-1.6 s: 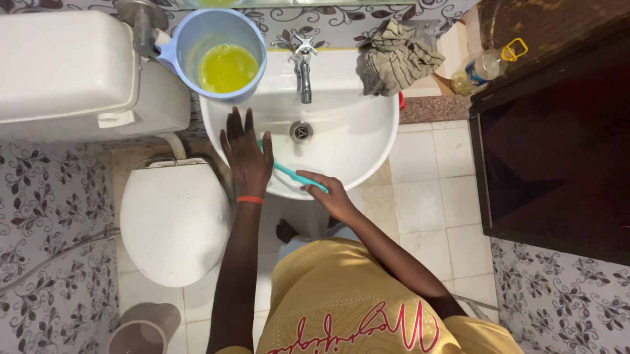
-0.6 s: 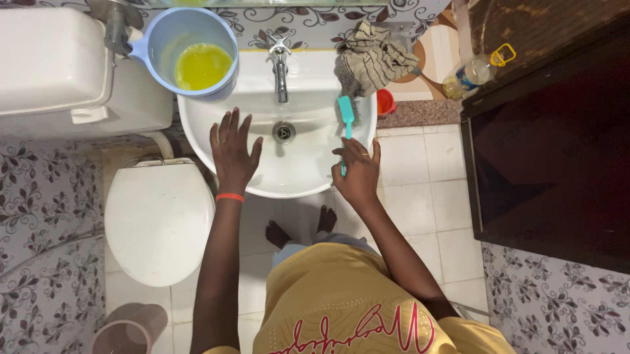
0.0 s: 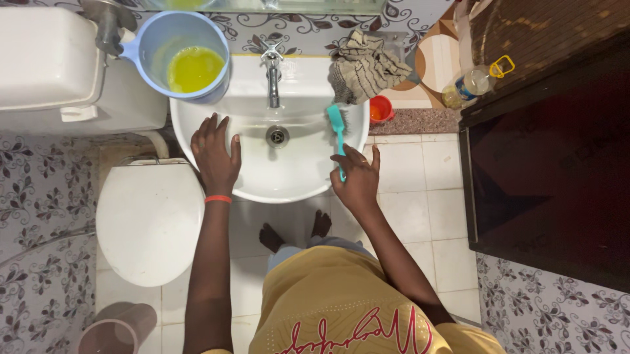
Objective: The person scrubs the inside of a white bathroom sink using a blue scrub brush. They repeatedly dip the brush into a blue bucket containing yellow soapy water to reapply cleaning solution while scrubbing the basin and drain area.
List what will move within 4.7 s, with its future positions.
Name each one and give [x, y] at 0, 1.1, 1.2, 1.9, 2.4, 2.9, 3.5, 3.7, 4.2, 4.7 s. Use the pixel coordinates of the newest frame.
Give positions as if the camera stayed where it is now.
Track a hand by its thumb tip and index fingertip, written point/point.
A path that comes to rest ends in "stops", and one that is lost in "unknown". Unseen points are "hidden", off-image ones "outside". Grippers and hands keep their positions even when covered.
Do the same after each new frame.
turquoise scrub brush: [340, 143] [242, 150] [243, 157] [306, 166] [182, 75] [287, 130] [234, 155] [243, 173] [257, 178] [307, 150]
left hand: [236, 136]/[226, 119] [216, 136]/[206, 118] [211, 134]/[206, 115] [206, 137]/[206, 119] [212, 139]/[206, 123] [198, 140]/[198, 121] [197, 141]/[191, 123] [196, 141]/[192, 123] [195, 141]/[195, 122] [196, 143]/[197, 124]
right hand: [336, 170]/[334, 160] [261, 168]/[250, 158] [265, 176]/[254, 166] [326, 186]/[317, 179] [196, 101]/[185, 82] [315, 160]/[306, 145] [258, 173]/[251, 161] [266, 187]/[255, 176] [275, 196]/[266, 183] [304, 175]/[304, 161]

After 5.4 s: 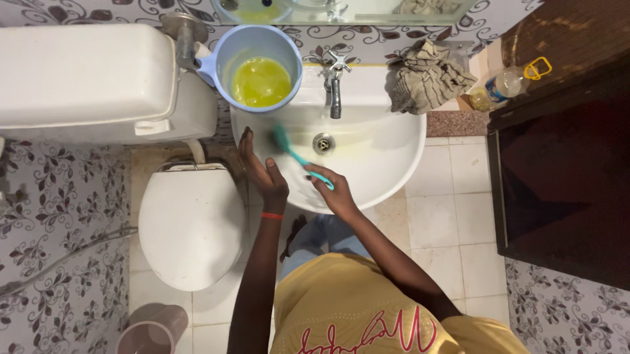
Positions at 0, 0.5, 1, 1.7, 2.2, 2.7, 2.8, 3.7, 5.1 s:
turquoise scrub brush: [300, 160] [306, 161] [321, 159] [296, 175] [318, 160] [347, 160] [328, 162] [338, 176] [305, 177]
left hand: [269, 157]/[251, 133] [268, 159]/[252, 134] [265, 156]/[257, 131] [266, 156]/[259, 130] [268, 155]/[262, 130] [267, 155]/[264, 130] [267, 155]/[265, 131] [281, 144]/[274, 126] [276, 145]/[276, 129]
right hand: [316, 180]/[309, 165] [317, 179]/[310, 166] [325, 185]/[319, 172] [324, 195]/[312, 184] [327, 178]/[319, 165] [349, 188]/[343, 174] [336, 185]/[328, 171] [349, 195]/[339, 185] [331, 192]/[320, 183]

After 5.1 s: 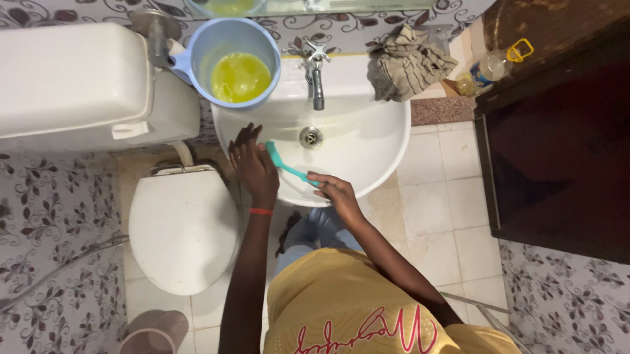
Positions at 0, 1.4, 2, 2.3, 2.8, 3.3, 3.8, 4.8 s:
turquoise scrub brush: [294, 173] [308, 168] [272, 79] [249, 80] [354, 149] [313, 180] [349, 165] [310, 164]
left hand: [261, 142]/[260, 126] [262, 145]/[258, 130] [262, 142]/[261, 131] [259, 143]/[257, 130] [250, 152]/[241, 131] [253, 149]/[248, 130] stops
right hand: [322, 186]/[310, 178] [324, 180]/[314, 173] [307, 103]/[292, 84] [258, 92]/[241, 72] [381, 159]/[369, 149] [333, 195]/[321, 186] [347, 186]/[341, 173] [321, 190]/[315, 175]

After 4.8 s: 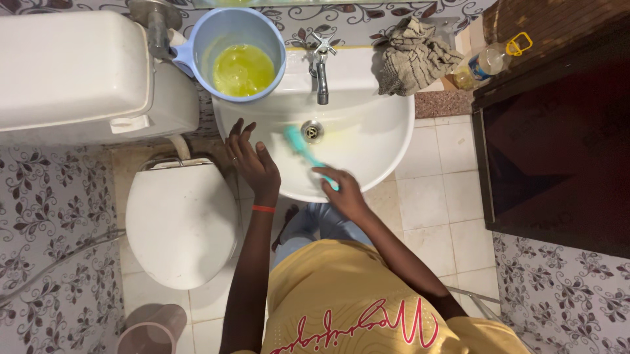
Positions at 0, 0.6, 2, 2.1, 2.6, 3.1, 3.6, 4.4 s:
turquoise scrub brush: [312, 159] [279, 150] [338, 147] [374, 138] [347, 163] [315, 174] [305, 173] [315, 157]
left hand: [259, 142]/[255, 126] [259, 141]/[251, 127] [272, 135]/[263, 122] [272, 135]/[263, 122] [269, 134]/[263, 122] [263, 137]/[259, 124] [261, 138]/[257, 124] [258, 143]/[254, 126]
right hand: [324, 185]/[317, 170] [299, 172]/[292, 156] [343, 171]/[330, 161] [368, 169]/[357, 163] [360, 173]/[347, 168] [349, 179]/[335, 176] [328, 186]/[313, 177] [323, 180]/[314, 166]

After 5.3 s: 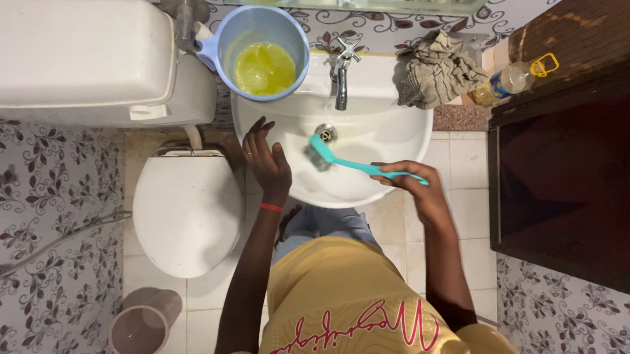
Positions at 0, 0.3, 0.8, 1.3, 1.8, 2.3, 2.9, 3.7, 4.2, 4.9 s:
turquoise scrub brush: [365, 168] [358, 101] [287, 70] [402, 146] [350, 182] [349, 169] [328, 180] [314, 166] [322, 151] [355, 167]
left hand: [276, 143]/[273, 125] [275, 143]/[273, 124] [278, 141]/[278, 125] [277, 136]/[278, 123] [278, 136]/[278, 123] [278, 137]/[278, 124] [268, 147]/[270, 123] [264, 159]/[256, 124] stops
right hand: [399, 181]/[385, 174] [403, 143]/[393, 131] [306, 81]/[289, 66] [424, 150]/[409, 142] [374, 191]/[364, 190] [355, 193]/[351, 188] [356, 188]/[345, 187] [344, 177]/[334, 174] [333, 172]/[323, 166] [373, 174]/[363, 174]

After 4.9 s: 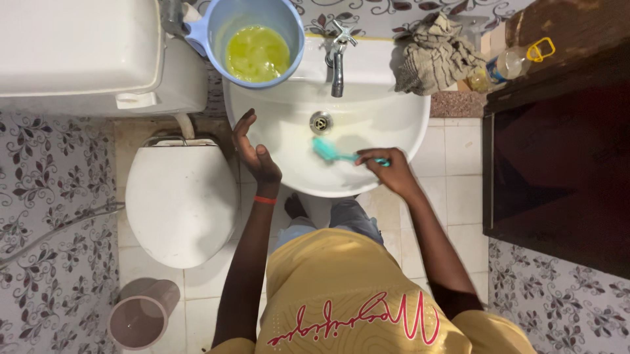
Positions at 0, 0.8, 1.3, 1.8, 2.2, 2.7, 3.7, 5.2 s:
turquoise scrub brush: [351, 157] [379, 157] [288, 52] [379, 63] [409, 142] [409, 120] [308, 158] [407, 117]
left hand: [260, 147]/[253, 116] [263, 137]/[260, 113] [287, 125]/[272, 107] [275, 122]/[273, 111] stops
right hand: [370, 164]/[359, 164] [406, 177]/[396, 170] [315, 70]/[298, 61] [446, 77]/[419, 61] [418, 159]/[403, 145] [409, 151]/[403, 144] [348, 164]/[336, 161] [400, 138]/[405, 135]

